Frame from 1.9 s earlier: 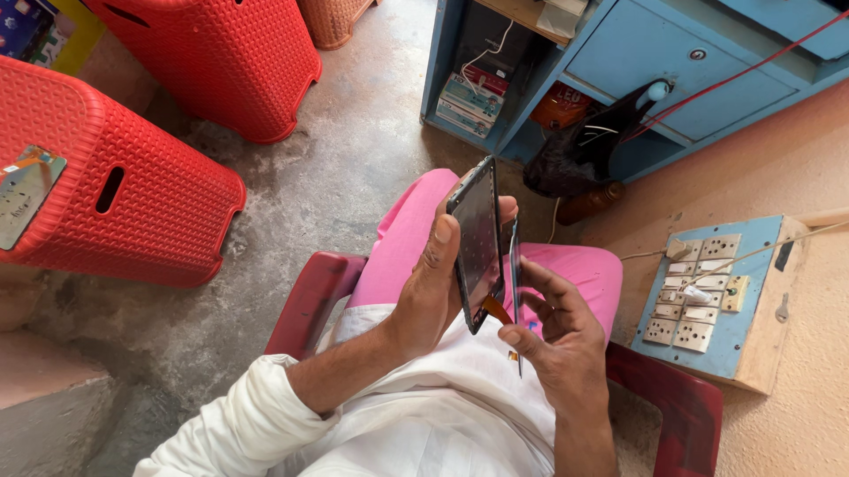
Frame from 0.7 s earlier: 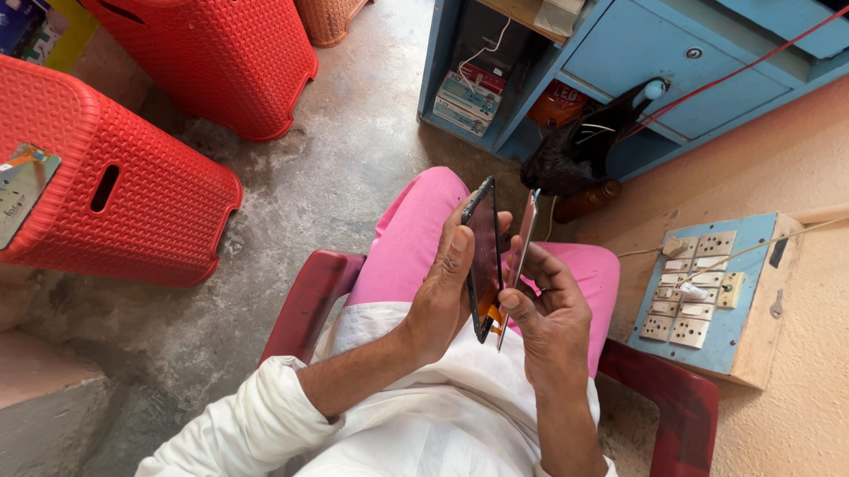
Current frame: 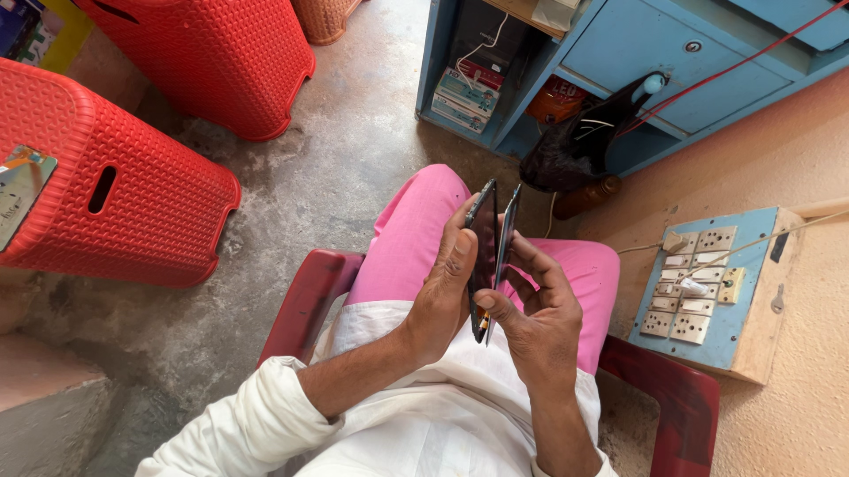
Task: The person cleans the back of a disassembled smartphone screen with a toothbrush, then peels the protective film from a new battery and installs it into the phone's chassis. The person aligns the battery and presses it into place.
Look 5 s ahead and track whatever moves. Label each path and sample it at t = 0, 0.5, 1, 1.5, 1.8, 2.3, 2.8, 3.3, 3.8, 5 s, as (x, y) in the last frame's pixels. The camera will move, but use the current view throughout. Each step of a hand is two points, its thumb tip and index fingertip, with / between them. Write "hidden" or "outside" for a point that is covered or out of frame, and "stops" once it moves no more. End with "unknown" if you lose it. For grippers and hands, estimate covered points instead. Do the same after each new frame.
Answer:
phone screen with black and blue printed film: (504, 262) (491, 264) (490, 261) (477, 258) (452, 232) (461, 239) (481, 249) (507, 259) (507, 231) (422, 200)
left hand: (459, 233)/(481, 197) (456, 237)/(481, 201) (459, 246)/(501, 215) (459, 233)/(506, 212) (424, 201)/(484, 180) (434, 201)/(457, 179) (442, 207)/(454, 202) (471, 240)/(478, 222) (458, 224)/(464, 206) (384, 197)/(386, 180)
right hand: (480, 298)/(513, 240) (466, 306)/(505, 246) (459, 309)/(506, 246) (481, 304)/(523, 252) (503, 311)/(489, 296) (500, 307)/(491, 301) (524, 311)/(512, 304) (561, 310)/(542, 300) (582, 279)/(571, 262) (496, 252)/(499, 236)

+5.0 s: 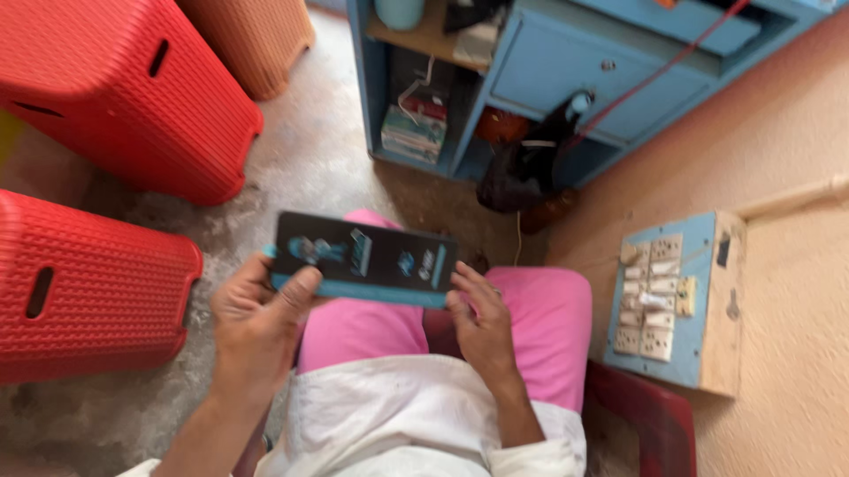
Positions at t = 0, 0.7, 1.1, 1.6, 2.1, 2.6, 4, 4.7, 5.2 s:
smartphone chassis with battery: hidden (392, 308) (412, 351) (407, 344) (405, 349) stops
phone screen with black and blue printed film: (363, 260) (393, 313) hidden hidden hidden hidden hidden hidden hidden
left hand: (310, 272)/(313, 254) (343, 331)/(336, 308) (353, 385)/(372, 373) (370, 351)/(383, 339) (373, 359)/(382, 348) (371, 359)/(381, 350) (371, 344)/(383, 333) (376, 358)/(379, 324) (377, 359)/(378, 323)
right hand: (453, 296)/(456, 278) (471, 321)/(458, 309) (485, 322)/(464, 309) (478, 340)/(470, 315) (468, 328)/(469, 307) (469, 326)/(468, 308) (448, 351)/(446, 327) (442, 354)/(446, 332) (441, 355)/(446, 333)

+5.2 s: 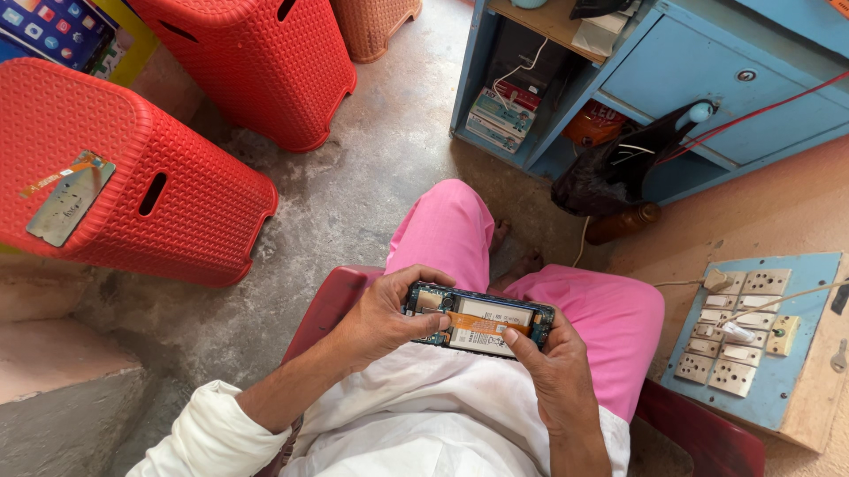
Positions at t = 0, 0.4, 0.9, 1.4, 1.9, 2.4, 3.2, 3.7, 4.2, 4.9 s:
left hand: (449, 322)/(453, 288) (448, 322)/(452, 289) (447, 319)/(451, 294) (449, 324)/(455, 297) (450, 322)/(456, 295) (447, 323)/(454, 283) (443, 309)/(441, 288) (439, 310)/(435, 293) (440, 309)/(439, 300) (442, 315)/(439, 300)

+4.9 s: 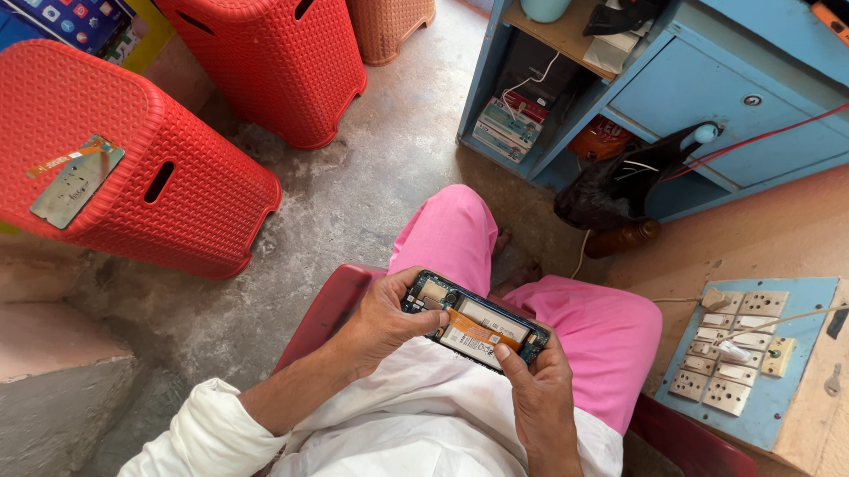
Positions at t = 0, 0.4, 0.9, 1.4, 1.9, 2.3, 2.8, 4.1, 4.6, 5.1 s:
smartphone chassis with battery: (475, 323) (474, 324) (474, 325) (473, 326) (473, 324) (474, 325) (467, 347) (465, 359) stops
left hand: (447, 318)/(445, 303) (446, 318)/(445, 302) (446, 318)/(445, 303) (444, 317)/(445, 303) (442, 316)/(443, 305) (443, 316)/(444, 303) (469, 319)/(476, 257) (471, 345)/(475, 326) (468, 344)/(471, 333) (470, 345)/(473, 324)
right hand: (503, 347)/(512, 324) (503, 348)/(512, 325) (503, 349)/(513, 326) (502, 349)/(512, 326) (499, 349)/(509, 326) (501, 349)/(511, 324) (476, 370)/(469, 356) (480, 349)/(477, 344) stops

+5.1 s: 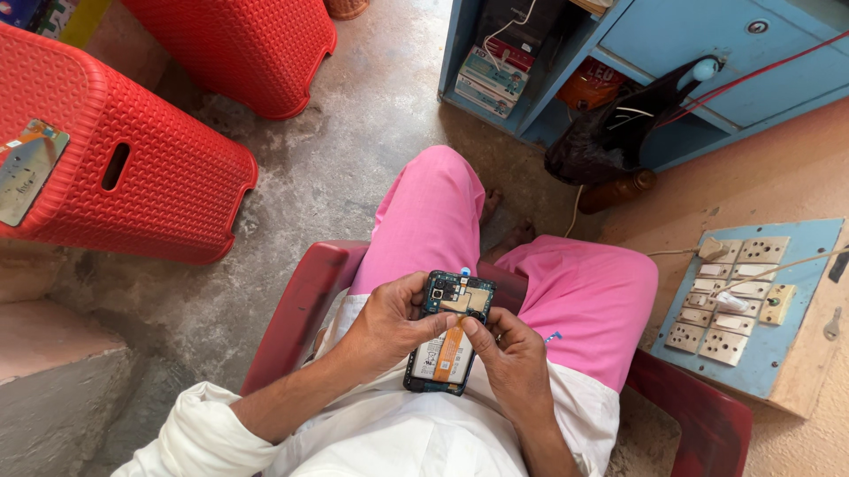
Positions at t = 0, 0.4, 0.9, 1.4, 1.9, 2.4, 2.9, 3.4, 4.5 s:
left hand: (454, 319)/(457, 296) (451, 318)/(455, 298) (452, 320)/(452, 306) (452, 327)/(448, 311) (455, 327)/(451, 316) (456, 325)/(451, 313) (453, 323)/(455, 304) stops

